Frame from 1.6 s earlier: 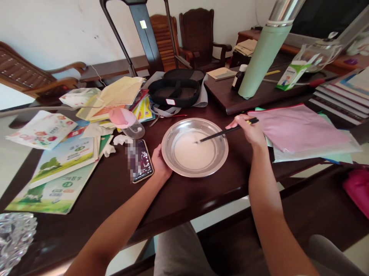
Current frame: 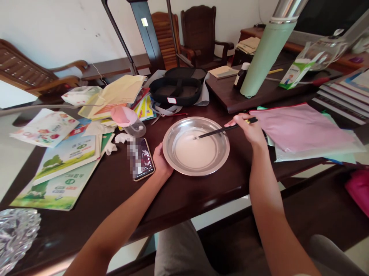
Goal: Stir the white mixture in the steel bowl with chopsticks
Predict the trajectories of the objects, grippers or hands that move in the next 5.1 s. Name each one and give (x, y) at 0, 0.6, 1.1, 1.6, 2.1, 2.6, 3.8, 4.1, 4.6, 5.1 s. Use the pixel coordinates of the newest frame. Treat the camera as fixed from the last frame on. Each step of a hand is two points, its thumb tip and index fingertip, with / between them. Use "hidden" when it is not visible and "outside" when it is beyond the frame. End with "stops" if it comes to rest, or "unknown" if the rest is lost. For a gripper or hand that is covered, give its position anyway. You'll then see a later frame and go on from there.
pair of black chopsticks: (225, 129) (224, 136) (217, 136) (218, 135) (225, 132) (230, 135) (229, 135) (227, 130) (233, 135) (229, 136)
right hand: (231, 117)/(230, 127) (231, 119)/(230, 131) (226, 123)/(225, 132) (225, 123)/(225, 132) (231, 118)/(229, 129) (234, 116)/(233, 130) (234, 117)/(232, 130) (232, 117)/(231, 128) (237, 115)/(235, 129) (234, 118)/(233, 131)

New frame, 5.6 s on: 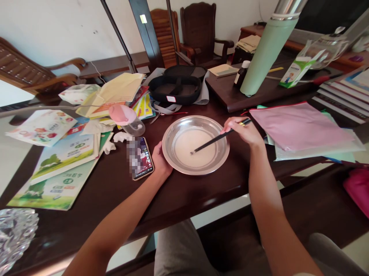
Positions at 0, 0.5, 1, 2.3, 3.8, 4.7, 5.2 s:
pair of black chopsticks: (221, 136) (218, 134) (221, 130) (223, 129) (228, 134) (230, 135) (224, 136)
right hand: (228, 121)/(228, 131) (227, 122)/(226, 130) (229, 118)/(228, 128) (230, 118)/(228, 127) (235, 116)/(232, 129) (236, 115)/(235, 129) (231, 118)/(230, 130)

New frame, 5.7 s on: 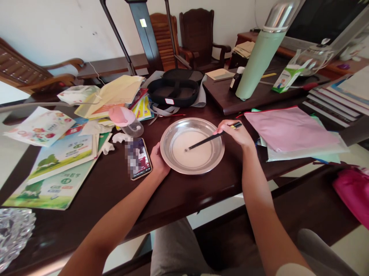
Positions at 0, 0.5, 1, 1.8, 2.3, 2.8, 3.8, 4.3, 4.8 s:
pair of black chopsticks: (213, 137) (213, 133) (220, 131) (214, 133) (222, 131) (227, 134) (213, 137) (216, 132) (226, 131)
right hand: (221, 124)/(221, 133) (222, 123)/(221, 132) (227, 120)/(225, 130) (222, 122)/(222, 131) (228, 118)/(227, 129) (232, 116)/(229, 130) (222, 124)/(222, 133) (225, 121)/(224, 130) (231, 116)/(229, 129)

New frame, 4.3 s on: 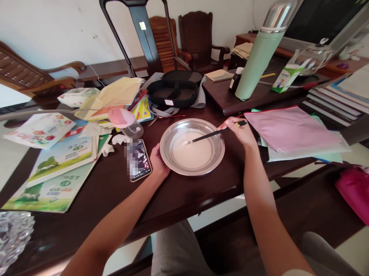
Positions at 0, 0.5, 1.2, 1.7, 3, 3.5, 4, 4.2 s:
pair of black chopsticks: (216, 133) (226, 132) (214, 135) (222, 131) (227, 132) (226, 136) (218, 139) (221, 132)
right hand: (225, 121)/(224, 131) (230, 116)/(229, 129) (222, 123)/(222, 132) (228, 118)/(227, 129) (231, 116)/(229, 129) (229, 118)/(229, 131) (224, 123)/(225, 133) (227, 119)/(227, 129)

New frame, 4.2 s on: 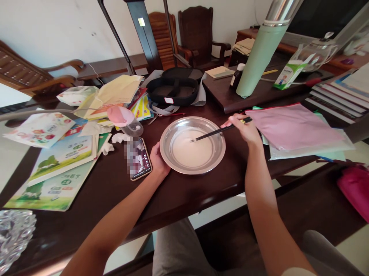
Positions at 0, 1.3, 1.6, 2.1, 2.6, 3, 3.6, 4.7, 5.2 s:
pair of black chopsticks: (221, 130) (228, 129) (215, 133) (221, 129) (229, 129) (228, 129) (222, 137) (226, 129) (228, 134)

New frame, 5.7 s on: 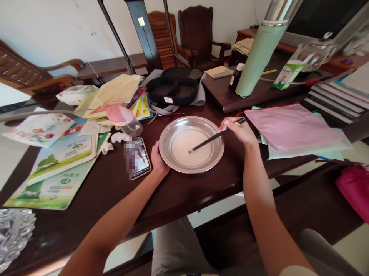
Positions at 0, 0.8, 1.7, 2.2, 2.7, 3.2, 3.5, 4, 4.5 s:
pair of black chopsticks: (217, 136) (215, 135) (215, 131) (221, 129) (227, 132) (221, 135) (229, 131) (221, 137) (214, 134)
right hand: (225, 119)/(224, 130) (223, 120)/(223, 130) (223, 119)/(222, 128) (227, 116)/(226, 127) (231, 114)/(229, 127) (226, 118)/(226, 130) (231, 113)/(230, 126) (226, 118)/(226, 130) (222, 121)/(222, 131)

